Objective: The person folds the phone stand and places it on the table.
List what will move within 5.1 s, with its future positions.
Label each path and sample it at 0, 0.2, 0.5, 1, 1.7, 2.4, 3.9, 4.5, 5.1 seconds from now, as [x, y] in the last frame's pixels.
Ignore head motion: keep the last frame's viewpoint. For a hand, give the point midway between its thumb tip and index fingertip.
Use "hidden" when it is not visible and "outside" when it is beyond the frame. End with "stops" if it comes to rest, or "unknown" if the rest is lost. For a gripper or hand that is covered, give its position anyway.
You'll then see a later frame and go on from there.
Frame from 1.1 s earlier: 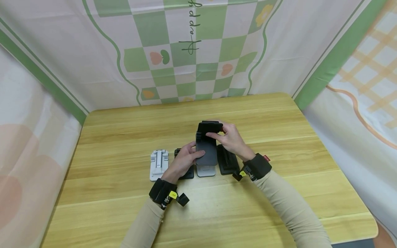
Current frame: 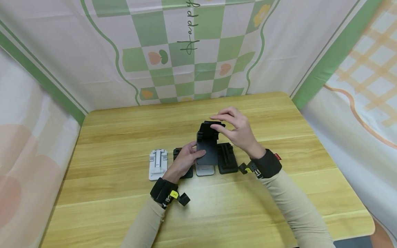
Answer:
right hand: [218, 123] [216, 125] [216, 127] [215, 132] [214, 136] [212, 146] [209, 156] [213, 146] [220, 135]

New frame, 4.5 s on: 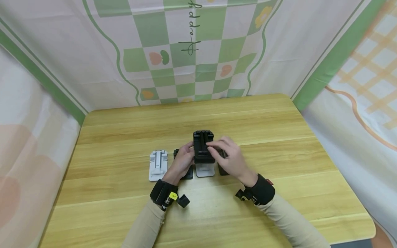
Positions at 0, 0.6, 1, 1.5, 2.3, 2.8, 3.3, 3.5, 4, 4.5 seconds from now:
black folding phone stand: [203, 147] [203, 146] [203, 146] [203, 146] [205, 145] [205, 145] [205, 146] [205, 146] [206, 145] [225, 146]
right hand: [214, 147] [220, 136] [219, 137] [219, 138] [220, 137] [220, 138] [218, 139] [219, 140] [220, 139] [239, 139]

